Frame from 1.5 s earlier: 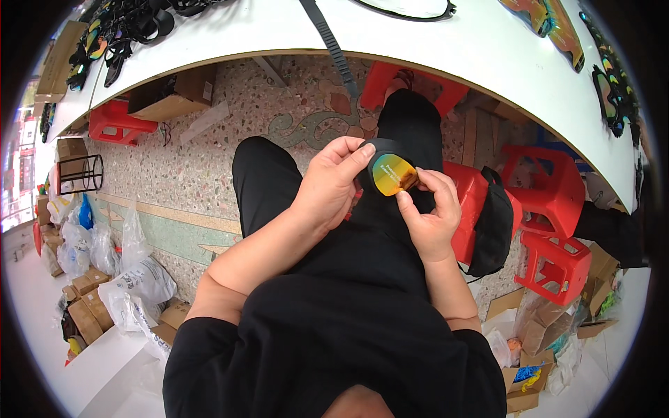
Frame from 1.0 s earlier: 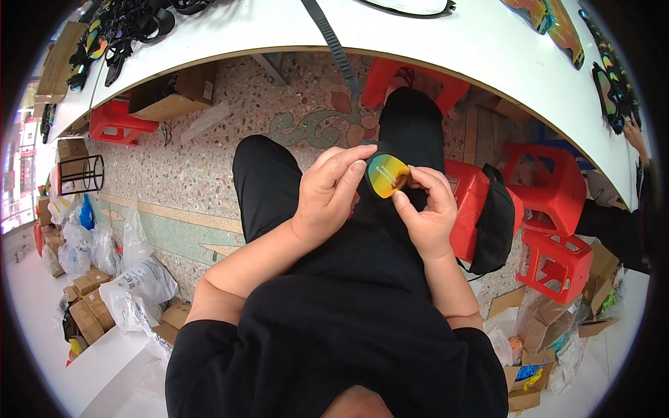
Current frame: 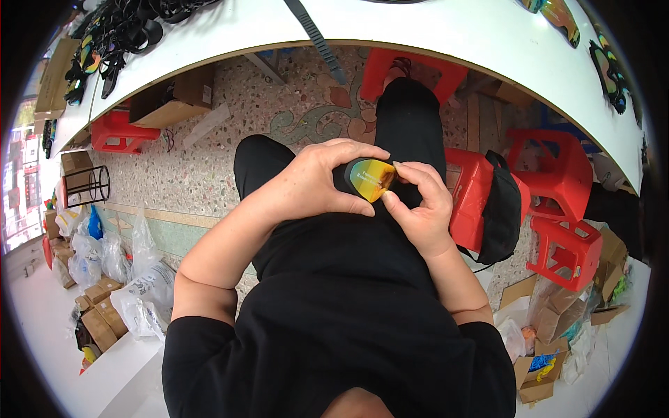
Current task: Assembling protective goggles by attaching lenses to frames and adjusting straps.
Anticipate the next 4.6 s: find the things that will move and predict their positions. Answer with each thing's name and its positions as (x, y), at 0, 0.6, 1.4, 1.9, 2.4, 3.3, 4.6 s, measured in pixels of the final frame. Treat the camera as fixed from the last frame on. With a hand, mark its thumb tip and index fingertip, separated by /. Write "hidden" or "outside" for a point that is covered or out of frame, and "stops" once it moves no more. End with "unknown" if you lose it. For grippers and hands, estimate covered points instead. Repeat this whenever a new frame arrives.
mirrored orange goggle lens: (377, 180) (376, 179) (378, 176) (378, 183) (375, 170) (379, 167) (368, 191)
black goggle frame: (347, 177) (336, 175) (361, 156) (384, 163) (366, 152) (360, 147) (367, 171)
left hand: (367, 207)/(387, 154) (361, 212)/(374, 154) (358, 199)/(368, 145) (362, 216)/(376, 157) (358, 196)/(367, 141) (336, 154)/(352, 130) (347, 227)/(362, 162)
right hand: (386, 193)/(398, 167) (389, 198)/(405, 164) (407, 176)/(401, 153) (402, 184)/(400, 161) (388, 209)/(410, 156) (384, 211)/(400, 162) (399, 197)/(395, 154)

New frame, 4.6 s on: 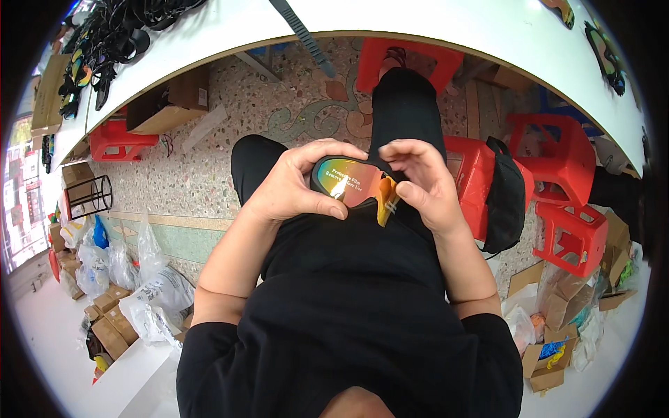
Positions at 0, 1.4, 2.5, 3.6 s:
mirrored orange goggle lens: (366, 185) (359, 179) (353, 171) (346, 161)
black goggle frame: (364, 164) (361, 190) (346, 183) (347, 179)
left hand: (346, 223)/(359, 156) (358, 205)/(360, 155) (336, 181)/(332, 146) (327, 169)/(320, 146)
right hand: (398, 190)/(392, 146) (369, 218)/(369, 165) (427, 170)/(387, 160) (413, 163)/(384, 151)

